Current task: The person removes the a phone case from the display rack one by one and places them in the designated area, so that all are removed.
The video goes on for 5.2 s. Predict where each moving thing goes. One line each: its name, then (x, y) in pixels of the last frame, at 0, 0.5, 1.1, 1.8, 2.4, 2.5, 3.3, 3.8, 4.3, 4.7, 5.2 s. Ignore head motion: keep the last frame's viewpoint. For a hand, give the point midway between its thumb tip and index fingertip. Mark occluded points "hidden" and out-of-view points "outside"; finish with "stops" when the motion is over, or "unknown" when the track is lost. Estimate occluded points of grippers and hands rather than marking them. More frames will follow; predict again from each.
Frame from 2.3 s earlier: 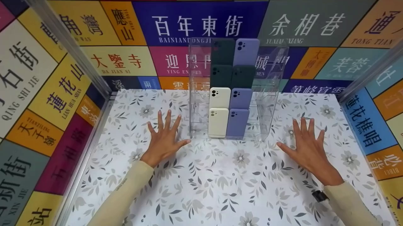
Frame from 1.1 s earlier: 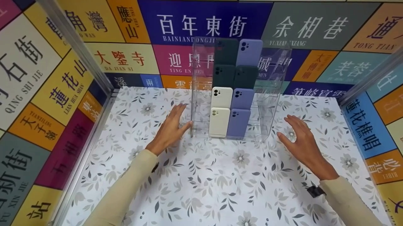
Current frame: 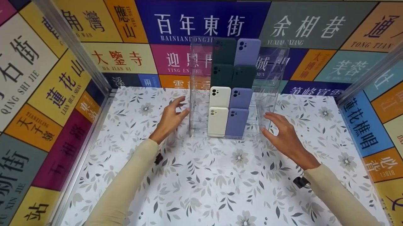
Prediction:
right hand: (267, 120) (261, 118) (255, 117) (252, 114) (252, 112) (252, 112) (251, 110) (251, 113) (255, 113) (254, 117) (245, 125)

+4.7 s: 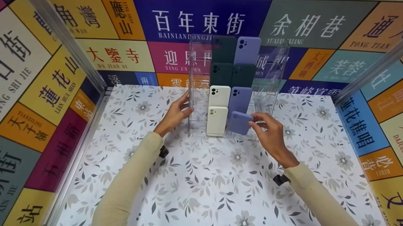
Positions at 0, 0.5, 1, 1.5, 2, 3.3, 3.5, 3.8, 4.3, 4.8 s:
purple phone case: (240, 123) (233, 130) (225, 139) (214, 145) (204, 152) (183, 163) stops
right hand: (253, 117) (245, 125) (237, 129) (226, 132) (216, 135) (194, 144) (194, 144) (193, 144) (192, 145) (205, 142)

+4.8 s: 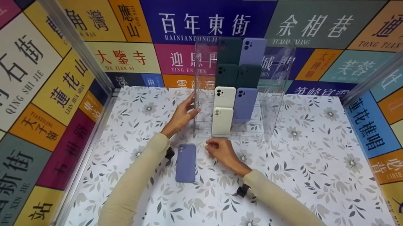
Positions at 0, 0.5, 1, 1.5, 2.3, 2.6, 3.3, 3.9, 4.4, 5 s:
cream phone case: (222, 122) (222, 122) (222, 122) (222, 122) (222, 122) (221, 122) (223, 124) (228, 129) (221, 145) (212, 157)
right hand: (210, 142) (231, 132) (244, 124) (244, 118) (236, 111) (235, 110) (236, 112) (241, 118) (233, 130) (225, 139)

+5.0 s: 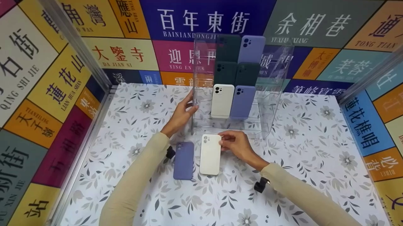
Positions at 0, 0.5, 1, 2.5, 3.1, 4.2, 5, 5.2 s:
cream phone case: (210, 154) (204, 158) (202, 160) stops
right hand: (223, 136) (215, 140) (213, 142) (241, 131) (260, 116) (258, 90) (257, 92) (258, 93)

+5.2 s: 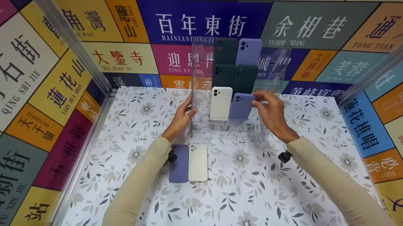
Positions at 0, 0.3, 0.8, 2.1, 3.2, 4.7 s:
purple phone case: (242, 106) (245, 104) (247, 115) (229, 153) (217, 161) (216, 163)
right hand: (256, 95) (261, 94) (263, 104) (242, 136) (228, 142) (239, 133)

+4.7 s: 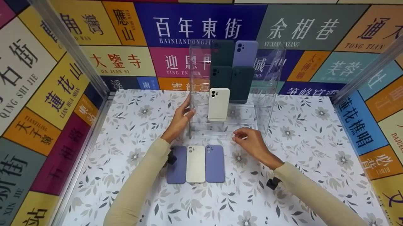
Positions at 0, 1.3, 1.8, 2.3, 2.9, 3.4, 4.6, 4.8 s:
cream phone case: (219, 104) (219, 104) (219, 104) (218, 104) (219, 105) (231, 103) (241, 141) (240, 147)
right hand: (237, 133) (238, 101) (235, 93) (231, 92) (232, 94) (246, 91) (254, 127) (254, 131)

